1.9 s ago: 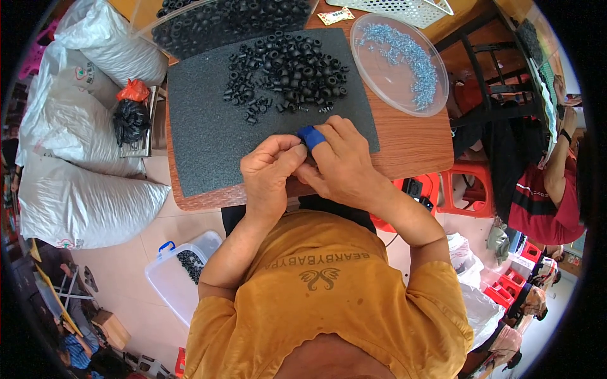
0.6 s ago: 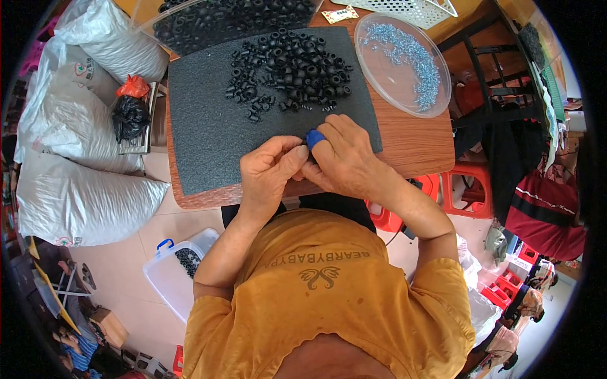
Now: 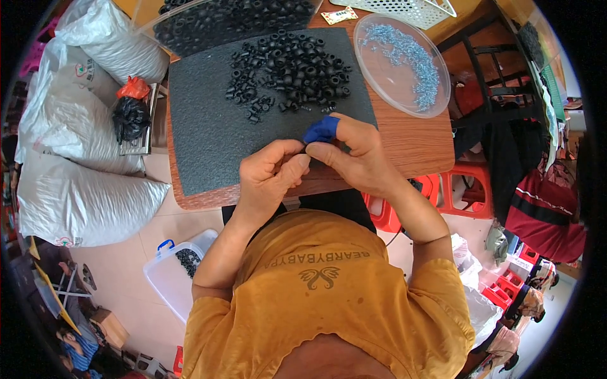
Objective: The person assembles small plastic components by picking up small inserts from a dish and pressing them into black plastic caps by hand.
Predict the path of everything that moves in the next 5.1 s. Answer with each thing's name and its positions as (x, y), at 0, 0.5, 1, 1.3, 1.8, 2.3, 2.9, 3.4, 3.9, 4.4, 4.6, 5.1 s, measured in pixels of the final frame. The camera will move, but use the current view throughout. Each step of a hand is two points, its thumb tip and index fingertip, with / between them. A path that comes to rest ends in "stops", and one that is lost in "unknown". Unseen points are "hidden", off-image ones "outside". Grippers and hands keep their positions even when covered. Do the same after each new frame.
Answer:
left hand: (306, 160)/(306, 152) (311, 164)/(306, 149) (301, 156)/(304, 144) (300, 157)/(302, 141) (301, 158)/(301, 141) (302, 158)/(303, 146) (305, 161)/(306, 151) (304, 160)/(305, 149) (305, 165)/(303, 151) (300, 156)/(304, 149) (303, 153)/(306, 149) (296, 147)/(299, 143)
right hand: (310, 151)/(315, 145) (315, 148)/(314, 144) (314, 151)/(315, 146) (315, 153)/(316, 146) (315, 156)/(318, 148) (316, 152)/(317, 146) (316, 157)/(322, 150) (316, 155)/(320, 150) (313, 161)/(324, 159) (316, 154)/(319, 149) (316, 152)/(315, 148) (302, 162)/(318, 150)

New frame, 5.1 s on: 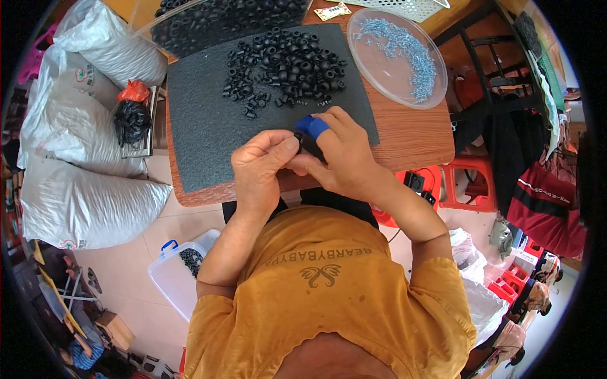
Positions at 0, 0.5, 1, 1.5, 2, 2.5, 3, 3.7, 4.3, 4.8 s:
black plastic cap: (299, 139) (306, 146) (306, 150) (304, 154) (314, 141) hidden hidden hidden hidden hidden
left hand: (293, 140)/(296, 137) (300, 146)/(304, 144) (298, 150)/(305, 148) (300, 154)/(307, 152) (286, 144)/(297, 143) (282, 136)/(286, 128) (268, 140)/(269, 131) (283, 83)/(276, 73) (279, 81)/(276, 74) (282, 134)/(291, 119)
right hand: (300, 156)/(314, 142) (305, 160)/(322, 158) (306, 163)/(326, 156) (302, 173)/(323, 163) (312, 147)/(336, 146) outside (337, 80)/(344, 75) (305, 117)/(308, 117) (316, 116)/(320, 110) (313, 118)/(322, 112)

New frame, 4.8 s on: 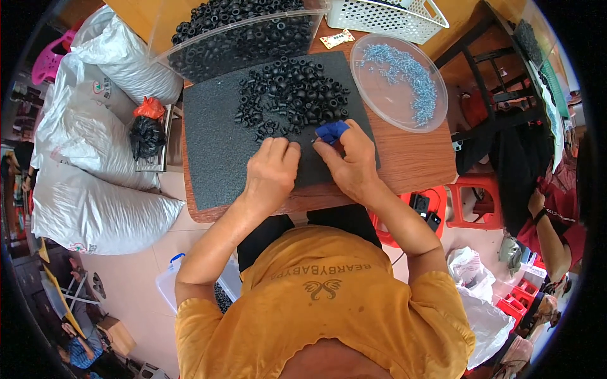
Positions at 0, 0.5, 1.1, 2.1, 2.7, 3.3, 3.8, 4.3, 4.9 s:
black plastic cap: hidden (298, 157) (302, 162) (287, 162) (285, 152) (286, 158) (294, 164) (299, 167) (300, 168)
left hand: (289, 159)/(297, 146) (297, 160)/(294, 147) (301, 165)/(297, 147) (286, 165)/(288, 156) (280, 154)/(283, 146) (285, 161)/(286, 152) (292, 168)/(295, 157) (299, 172)/(300, 159) (301, 173)/(301, 159)
right hand: (318, 145)/(326, 139) (309, 157)/(314, 146) (306, 154)/(310, 155) (301, 137)/(307, 133) (297, 163)/(298, 154) (296, 175)/(302, 166) (310, 165)/(312, 154) (311, 165)/(314, 156) (313, 170)/(315, 161)

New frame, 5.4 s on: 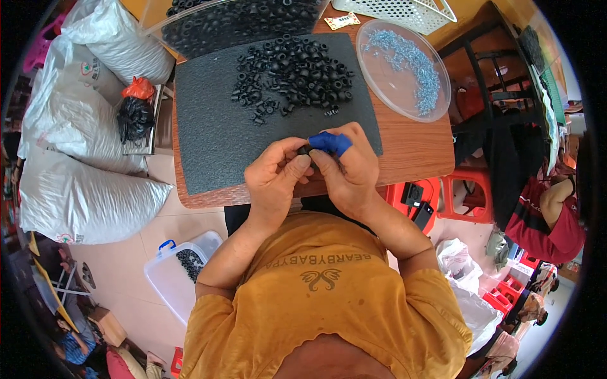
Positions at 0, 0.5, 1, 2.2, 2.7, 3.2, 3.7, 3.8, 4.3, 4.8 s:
black plastic cap: (303, 151) (308, 152) (305, 147) (309, 164) outside hidden hidden hidden hidden hidden
left hand: (306, 157)/(306, 142) (308, 155)/(310, 146) (301, 151)/(304, 146) (306, 158)/(315, 162) (292, 109)/(288, 100) (292, 103)/(298, 93) (292, 138)/(297, 125) (291, 140)/(296, 127) (293, 139)/(296, 126) (296, 139)/(296, 127)
right hand: (317, 151)/(318, 142) (321, 154)/(319, 144) (312, 164)/(321, 146) (312, 179)/(331, 172) (396, 4)/(414, 9) (383, 5)/(394, 7) (344, 127)/(346, 125) (343, 126)/(345, 125) (340, 121)/(349, 121) (332, 128)/(345, 128)

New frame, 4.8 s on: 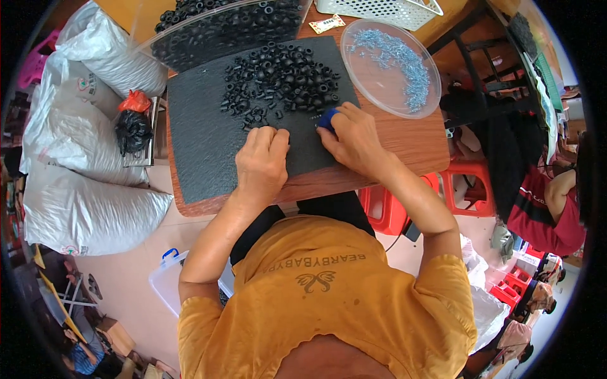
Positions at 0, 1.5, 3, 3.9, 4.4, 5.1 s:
black plastic cap: hidden (278, 170) (270, 169) (311, 148) (313, 141) (296, 176)
left hand: (286, 145)/(285, 134) (274, 171)/(280, 159) (262, 170)/(268, 162) (311, 150)/(312, 145) (312, 145)/(314, 137) (291, 180)/(299, 165)
right hand: (322, 132)/(335, 131) (279, 165)/(293, 171) (298, 128)/(304, 127) (321, 169)/(326, 168) (326, 171)/(330, 167) (322, 177)/(326, 168)

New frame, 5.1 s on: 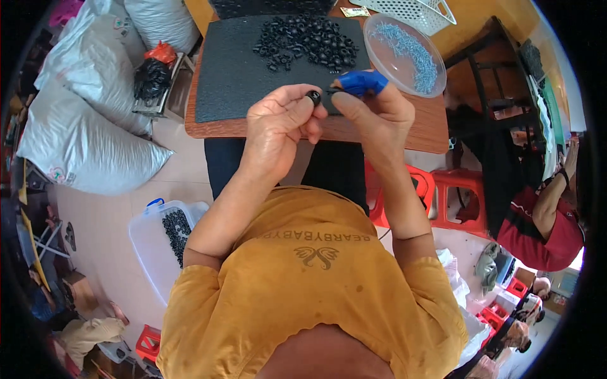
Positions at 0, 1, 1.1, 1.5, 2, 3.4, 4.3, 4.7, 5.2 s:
black plastic cap: (313, 98) (294, 91) (290, 91) (296, 96) (302, 101) (302, 101) (281, 97) (283, 95) (290, 102)
small black plastic insert: (333, 90) (302, 84) (301, 84) hidden hidden hidden (296, 91) (289, 89) hidden
left hand: (308, 98)/(317, 90) (286, 89)/(295, 84) (284, 90)/(293, 86) (287, 98)/(292, 91) (298, 103)/(303, 107) (300, 104)/(305, 102) (281, 100)/(284, 90) (286, 100)/(287, 89) (295, 109)/(296, 99)
right hand: (337, 97)/(341, 88) (306, 88)/(306, 73) (306, 87)/(307, 73) (305, 96)/(304, 85) (311, 106)/(309, 99) (310, 97)/(311, 92) (305, 93)/(305, 84) (295, 92)/(297, 83) (299, 99)/(300, 92)

